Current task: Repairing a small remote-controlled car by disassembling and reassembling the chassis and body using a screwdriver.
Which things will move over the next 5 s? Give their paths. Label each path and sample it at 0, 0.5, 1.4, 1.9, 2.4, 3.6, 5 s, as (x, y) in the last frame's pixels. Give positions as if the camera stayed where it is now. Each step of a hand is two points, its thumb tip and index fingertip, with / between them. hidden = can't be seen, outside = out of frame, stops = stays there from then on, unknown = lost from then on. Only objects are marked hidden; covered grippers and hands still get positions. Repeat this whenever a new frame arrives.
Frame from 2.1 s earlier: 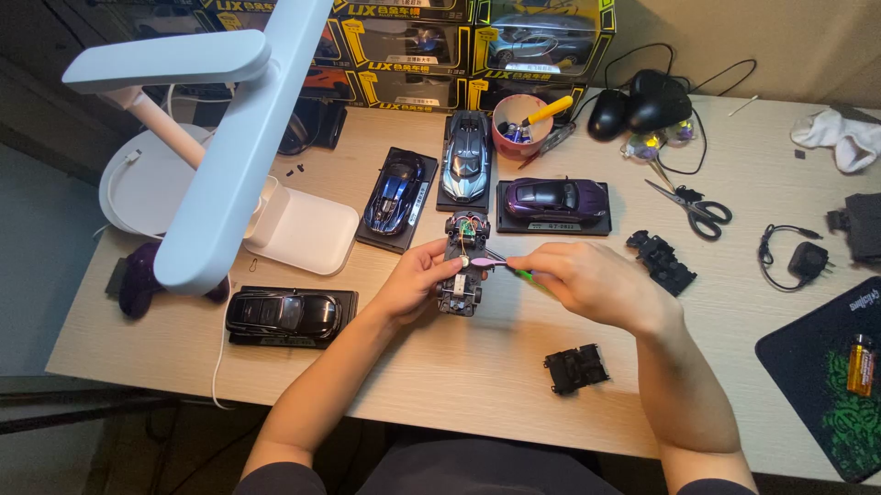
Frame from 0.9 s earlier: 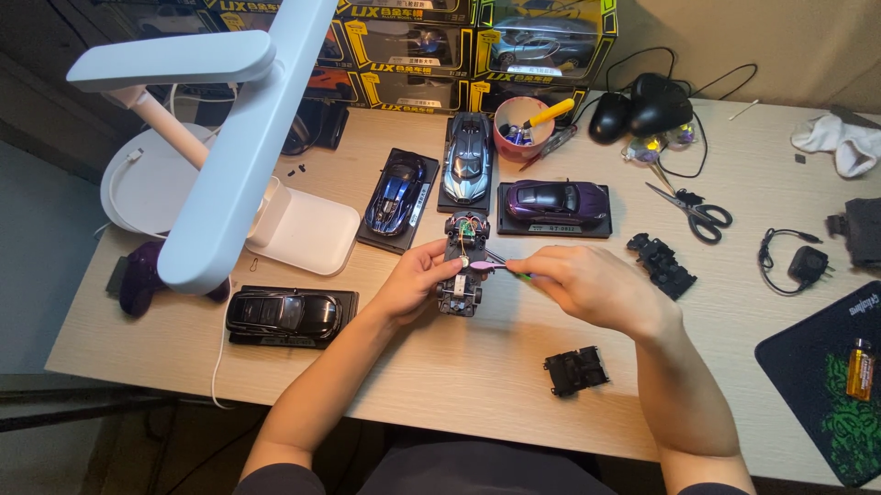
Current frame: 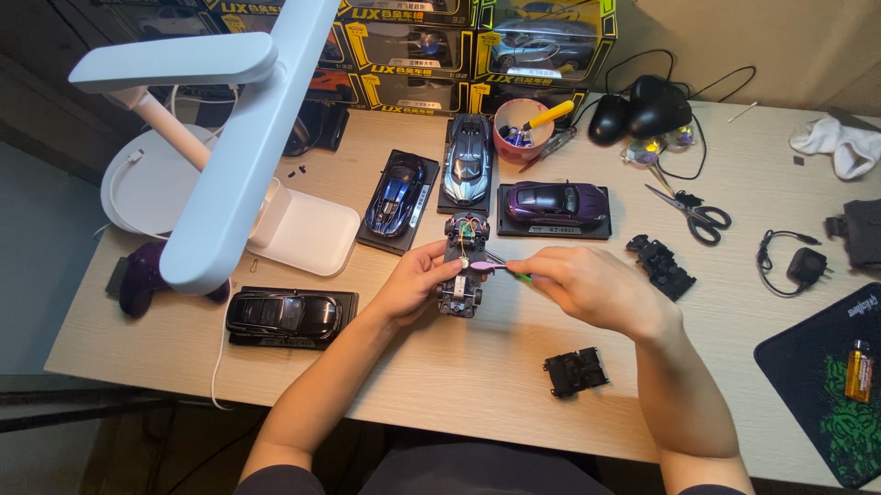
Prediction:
toothbrush with pink head: (520, 268) (522, 267) (521, 265) (521, 260) (518, 273) (519, 259) (568, 237)
right hand: (535, 281)/(514, 276) (535, 278)/(512, 273) (535, 277)/(512, 272) (538, 273)/(514, 264) (531, 282)/(513, 282) (534, 271)/(514, 266) (579, 259)/(563, 231)

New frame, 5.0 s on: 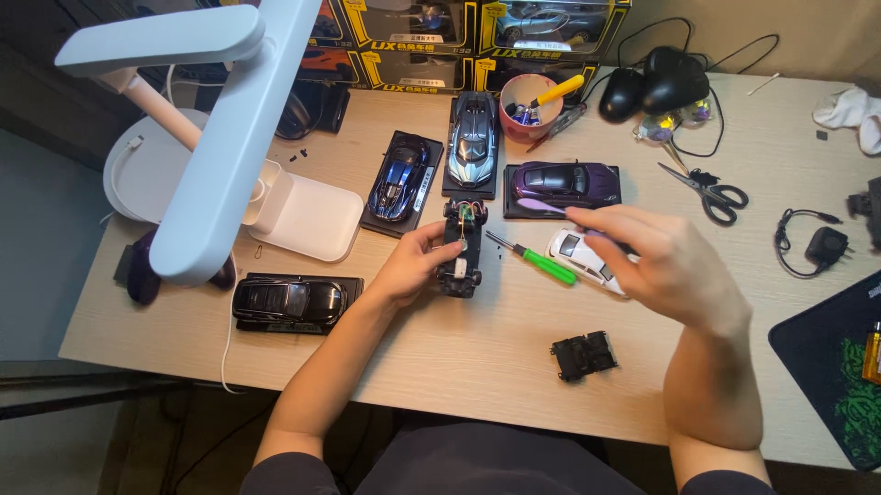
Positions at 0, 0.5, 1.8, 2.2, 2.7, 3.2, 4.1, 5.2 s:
toy car chassis with circuit board: (463, 247) (458, 249) (484, 244) (483, 238) (484, 238) (484, 259) (488, 251) (488, 245)
toothbrush with pink head: (578, 220) (640, 272) (658, 330) stops
black plastic car interior piece: (582, 355) (582, 355) (548, 286) (494, 252) (491, 253) (500, 269) stops
left hand: (461, 248)/(470, 231) (459, 250)/(461, 230) (461, 233)/(484, 220) (458, 235)/(489, 220) (463, 242)/(487, 222) (448, 223)/(496, 237) (455, 227)/(496, 233) (467, 240)/(490, 228)
right hand: (590, 242)/(573, 214) (651, 296)/(628, 261) (531, 295)/(551, 257) (480, 242)/(508, 221) (476, 246)/(506, 225) (512, 278)/(488, 252) (519, 273)/(478, 270) (525, 278)/(478, 275)

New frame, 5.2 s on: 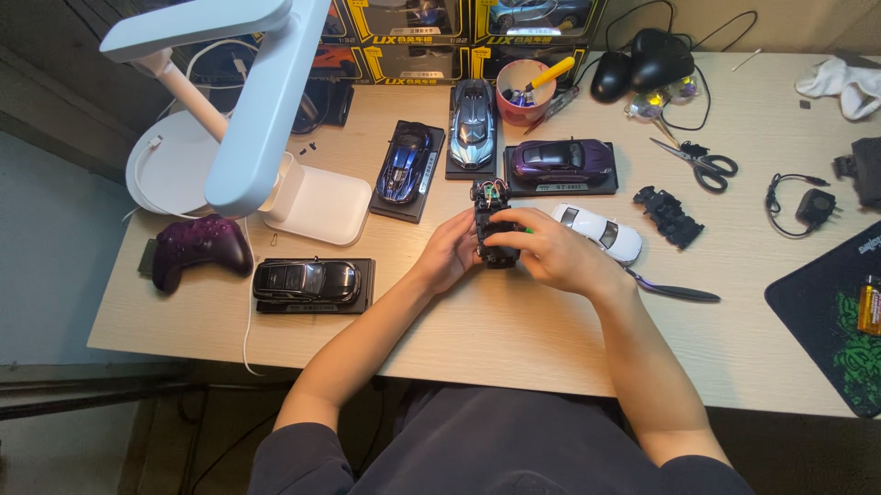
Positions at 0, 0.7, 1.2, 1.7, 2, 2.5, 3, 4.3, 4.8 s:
black plastic car interior piece: (500, 237) (499, 241) (496, 248) (497, 248) (498, 248) (501, 246) (501, 247) (495, 257) (494, 257)
left hand: (473, 216)/(494, 205) (483, 221)/(497, 209) (480, 220)/(494, 208) (482, 222)/(493, 215) (485, 221)/(496, 214) (489, 224)/(498, 213) (489, 225)/(497, 213) (490, 230)/(486, 228) (484, 223)/(483, 226)
right hand: (530, 246)/(486, 244) (515, 215)/(507, 217) (506, 218)/(502, 218) (506, 220)/(502, 224) (506, 216)/(502, 225) (509, 216)/(504, 227) (509, 218)/(506, 225) (501, 224)/(501, 234) (500, 222)/(500, 233)

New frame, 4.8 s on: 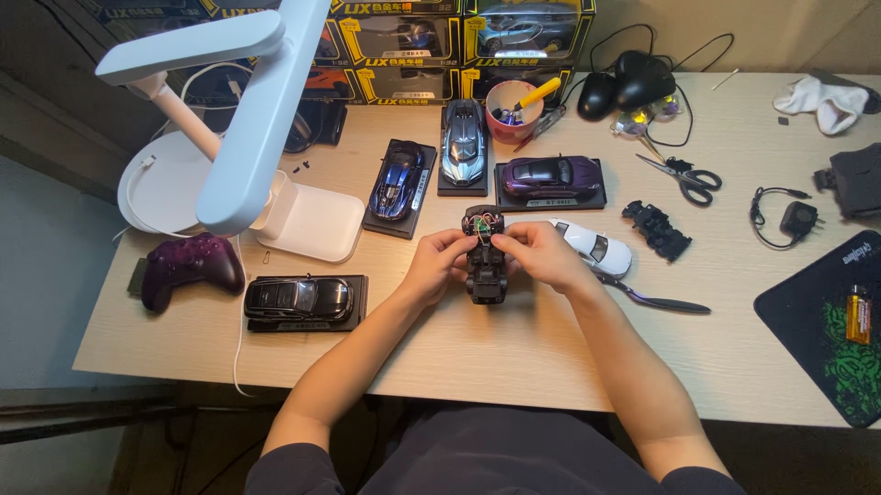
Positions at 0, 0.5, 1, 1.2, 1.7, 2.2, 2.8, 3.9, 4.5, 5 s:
black plastic car interior piece: (486, 272) (484, 271) (489, 268) (487, 270) (485, 268) (486, 273) (486, 270) (489, 259) stops
left hand: (476, 239)/(476, 242) (474, 237)/(474, 244) (482, 238)/(484, 239) (477, 242)/(478, 244) (481, 240)/(482, 240) (478, 249)/(475, 251) (483, 247)/(481, 248) (476, 239)/(478, 232) (475, 232)/(482, 225) (479, 246)/(483, 227)
right hand: (492, 238)/(492, 249) (491, 232)/(490, 247) (492, 239)/(495, 245) (494, 239)/(494, 249) (492, 240)/(490, 246) (490, 242)/(491, 251) (492, 249)/(490, 251) (495, 239)/(487, 233) (497, 247)/(493, 225) (500, 247)/(494, 225)

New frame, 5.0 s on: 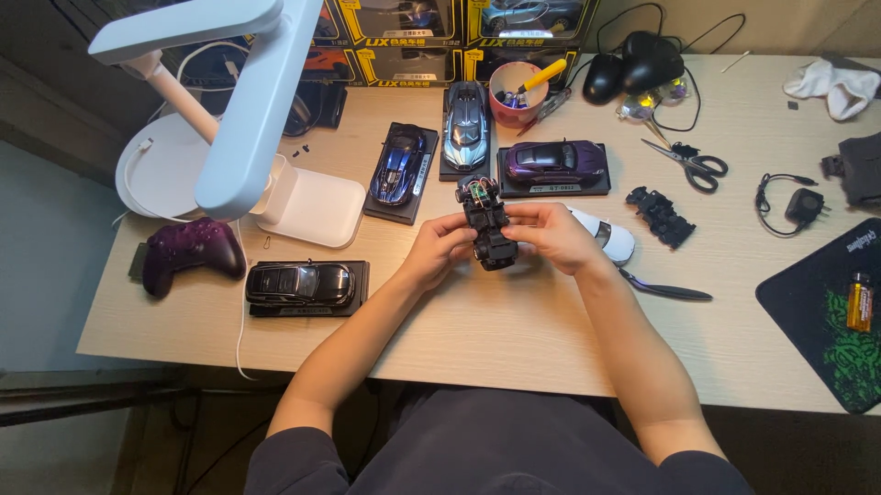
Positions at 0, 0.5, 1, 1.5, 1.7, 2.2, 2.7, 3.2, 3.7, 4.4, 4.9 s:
toy car chassis with circuit board: (486, 221) (489, 225) (488, 224) (489, 224) (488, 225) (488, 229) (487, 233) stops
black plastic car interior piece: (491, 238) (493, 243) (492, 240) (495, 242) (493, 243) (493, 248) (491, 254) stops
left hand: (481, 231)/(486, 212) (483, 239)/(488, 218) (482, 233)/(488, 214) (478, 220)/(488, 218) (475, 220)/(486, 216) (477, 227)/(488, 223) (483, 230)/(486, 232) (483, 236)/(484, 238) (483, 234)/(484, 239) (482, 230)/(482, 236) (487, 228)/(492, 233)
right hand: (502, 232)/(497, 210) (501, 240)/(495, 217) (499, 235)/(495, 214) (499, 238)/(493, 214) (499, 235)/(492, 217) (503, 222)/(498, 225) (500, 231)/(496, 232) stops

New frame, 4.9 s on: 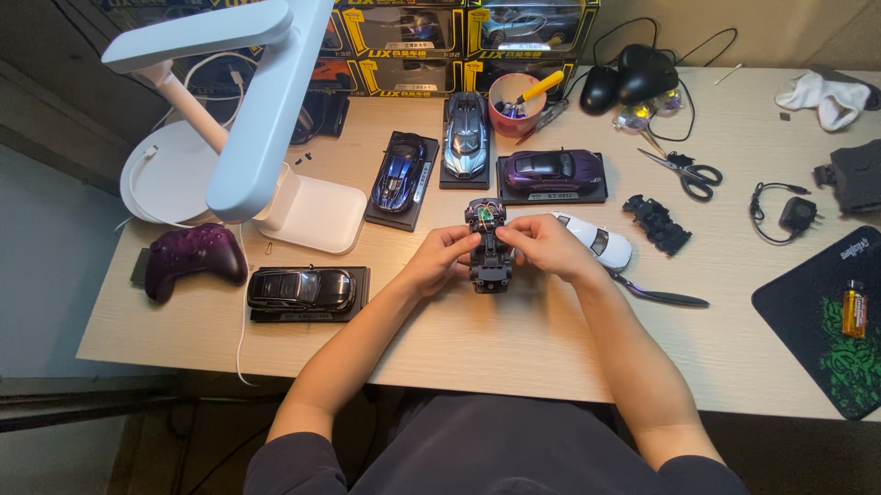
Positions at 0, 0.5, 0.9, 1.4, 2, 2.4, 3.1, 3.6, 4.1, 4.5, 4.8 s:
black plastic car interior piece: (490, 261) (488, 253) stops
right hand: (498, 233)/(495, 243) (491, 250)/(488, 237) (498, 247)/(489, 228) (501, 247)/(494, 235) (502, 243)/(493, 232) (500, 246)/(491, 236) (499, 244)/(491, 236) (500, 245)/(492, 234) (496, 233)/(488, 229) (499, 227)/(491, 227) (505, 214)/(493, 229)

